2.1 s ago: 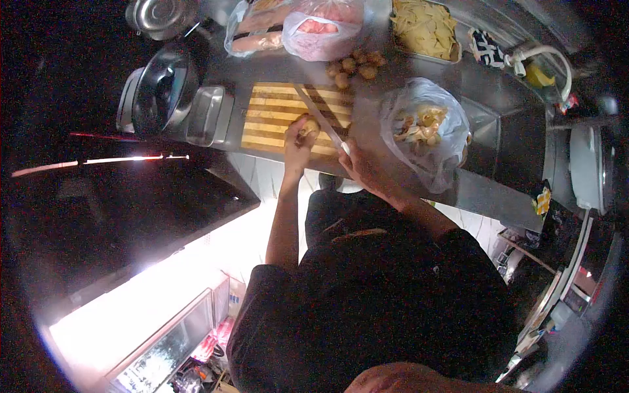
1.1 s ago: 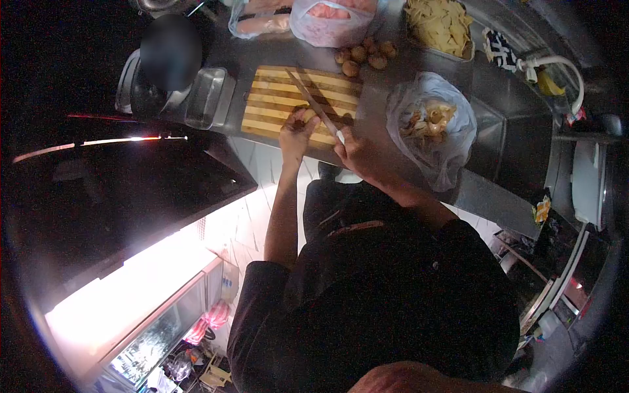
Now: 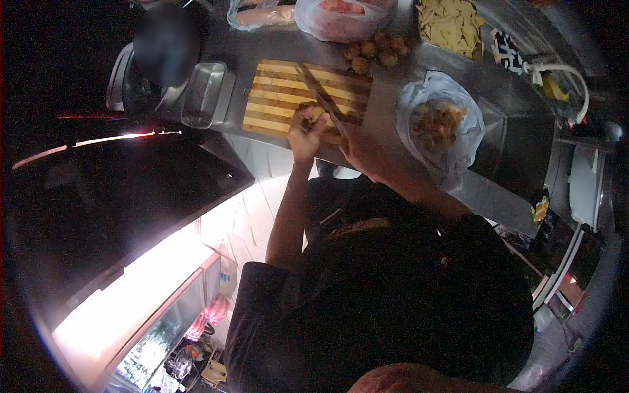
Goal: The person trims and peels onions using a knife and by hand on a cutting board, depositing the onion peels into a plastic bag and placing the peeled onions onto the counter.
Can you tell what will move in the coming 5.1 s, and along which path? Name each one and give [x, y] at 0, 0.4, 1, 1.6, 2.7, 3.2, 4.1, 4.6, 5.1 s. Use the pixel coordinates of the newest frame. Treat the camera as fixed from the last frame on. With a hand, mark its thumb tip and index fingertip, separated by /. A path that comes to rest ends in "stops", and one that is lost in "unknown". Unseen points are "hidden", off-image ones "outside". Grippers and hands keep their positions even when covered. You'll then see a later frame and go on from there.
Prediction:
white-handled kitchen knife: [326, 104] [333, 104] [342, 104] [327, 107] [321, 113] [330, 106] [323, 109] [310, 101] [309, 99]
left hand: [326, 117]/[313, 110] [314, 124]/[309, 112] [318, 116]/[308, 103] [320, 127]/[306, 116] [322, 127]/[305, 117] [324, 126]/[311, 111] [318, 124]/[305, 116] stops
right hand: [336, 133]/[339, 127] [344, 131]/[352, 121] [357, 133]/[359, 117] [341, 138]/[348, 133] [331, 140]/[334, 126] [346, 132]/[346, 119] [338, 141]/[344, 135] [324, 127]/[329, 118] [319, 126]/[320, 107]

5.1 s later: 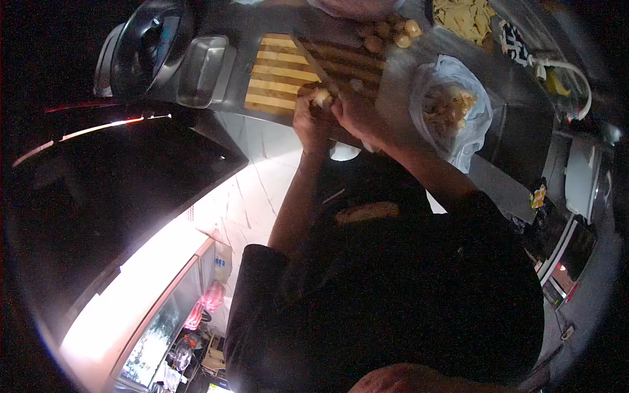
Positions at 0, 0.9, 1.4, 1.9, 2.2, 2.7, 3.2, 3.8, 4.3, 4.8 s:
white-handled kitchen knife: [323, 76] [330, 91] [363, 66] [397, 81] stops
small onion: [321, 97] [324, 100] [315, 102] [318, 100] [372, 95] [415, 98] [440, 105] [454, 119] [454, 115] [454, 109]
left hand: [332, 99]/[318, 93] [333, 104]/[320, 95] [312, 107]/[306, 93] [314, 108]/[308, 93] [374, 105]/[368, 85] [420, 114]/[422, 99] [434, 116]/[439, 99] [462, 116]/[464, 112] [460, 113]/[462, 110] [456, 104]/[462, 104]
right hand: [334, 104]/[335, 84] [348, 124]/[347, 100] [384, 98]/[390, 79] [349, 104]/[345, 93] [389, 104]/[387, 98] [451, 117]/[451, 113] [461, 125]/[462, 114] [466, 126]/[466, 117] [466, 125]/[472, 126] [469, 114]/[471, 111]

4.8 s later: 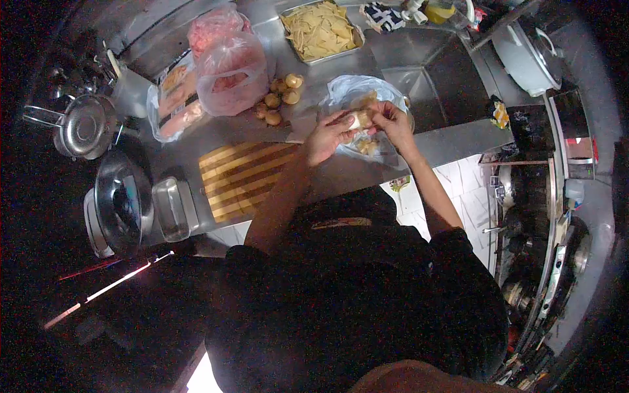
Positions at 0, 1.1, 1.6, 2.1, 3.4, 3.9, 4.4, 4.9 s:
small onion: [358, 120] [346, 126] [331, 114] [329, 108] [202, 138] stops
metal tray of yellow food slices: [321, 31] [321, 31] [321, 31] [321, 31] [321, 31] [322, 30] [337, 34] [227, 21]
left hand: [350, 118]/[358, 113] [343, 122]/[352, 113] [322, 103]/[340, 108] [310, 101]/[334, 105] [210, 166]/[207, 156] [214, 156]/[203, 153] [180, 124]/[170, 114] [174, 120]/[164, 110]
right hand: [369, 114]/[371, 110] [390, 102]/[392, 96] [363, 116]/[363, 108] [345, 121]/[343, 118] [316, 101]/[322, 97] [349, 40]/[344, 42] [372, 52]/[365, 48] [272, 38]/[269, 38]

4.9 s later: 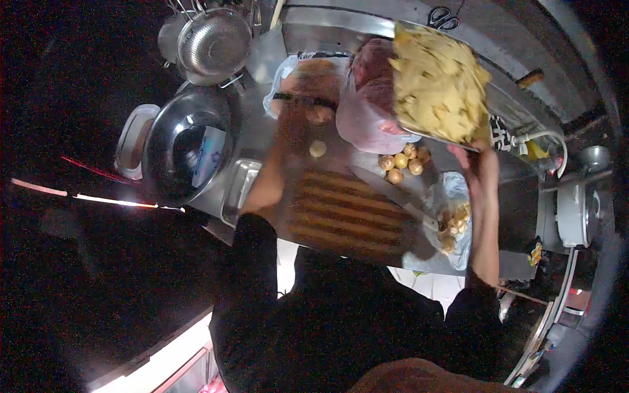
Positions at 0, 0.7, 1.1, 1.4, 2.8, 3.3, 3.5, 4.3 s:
white-handled kitchen knife: [401, 199] [401, 199] [401, 199] [401, 199] [392, 231] [412, 252] [401, 250] [403, 242]
small onion: [416, 167] [416, 167] [416, 167] [416, 167] hidden [389, 226] stops
metal tray of yellow food slices: [440, 85] [312, 76] [316, 68] stops
left hand: [299, 111]/[295, 95] [285, 209]/[273, 193] [293, 216]/[278, 197] [304, 210]/[301, 195] [320, 198]/[314, 185] [384, 233]/[399, 225] [392, 236]/[398, 227] [393, 236]/[397, 223]
right hand: [474, 140]/[464, 133] [312, 103]/[315, 99] [314, 90]/[316, 83] [354, 200]/[354, 183] [392, 260]/[406, 247] [390, 270]/[393, 270] [380, 264]/[387, 266] [374, 261]/[383, 264]

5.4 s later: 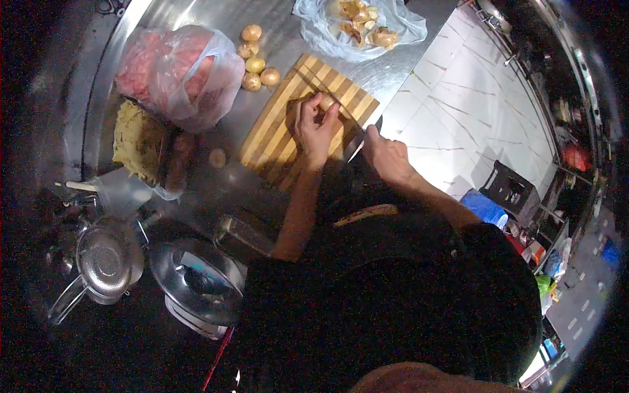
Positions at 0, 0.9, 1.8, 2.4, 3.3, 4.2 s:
white-handled kitchen knife: [340, 107] [340, 98] [341, 110] [334, 103] [359, 81] [333, 72]
right hand: [369, 145]/[372, 138] [357, 124]/[364, 113] [356, 142]/[364, 131] [348, 136]/[355, 127] [352, 109]/[364, 106] [339, 108]/[348, 95]

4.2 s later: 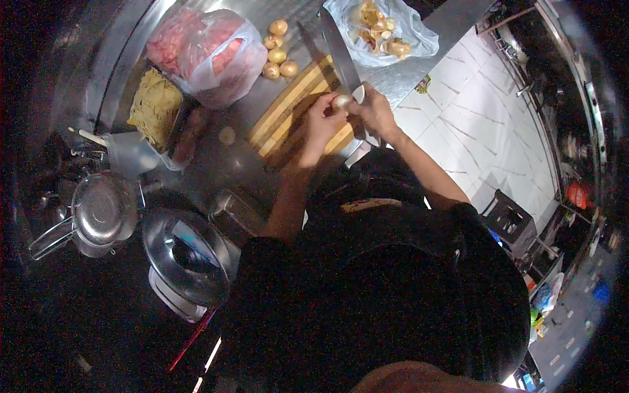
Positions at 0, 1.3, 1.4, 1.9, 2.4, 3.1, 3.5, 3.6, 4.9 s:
white-handled kitchen knife: [346, 69] [342, 66] [339, 65] [342, 61] [339, 56] [329, 61] [339, 63] [337, 63] [333, 64]
small onion: [340, 103] [331, 97] [330, 98] [332, 100] [333, 96] [320, 93] [314, 95] [312, 95] [314, 108]
left hand: [344, 109]/[339, 95] [322, 93]/[327, 86] [321, 93]/[326, 87] [324, 93]/[331, 91] [330, 94]/[326, 84] [325, 93]/[325, 86] [325, 96]/[312, 72] [323, 96]/[311, 72] [320, 112]/[310, 98]
right hand: [348, 103]/[358, 93] [340, 96]/[342, 84] [338, 96]/[343, 86] [344, 91]/[351, 81] [340, 89]/[349, 79] [332, 94]/[344, 80] [328, 94]/[335, 76] [329, 97]/[335, 77] [341, 86]/[346, 74]

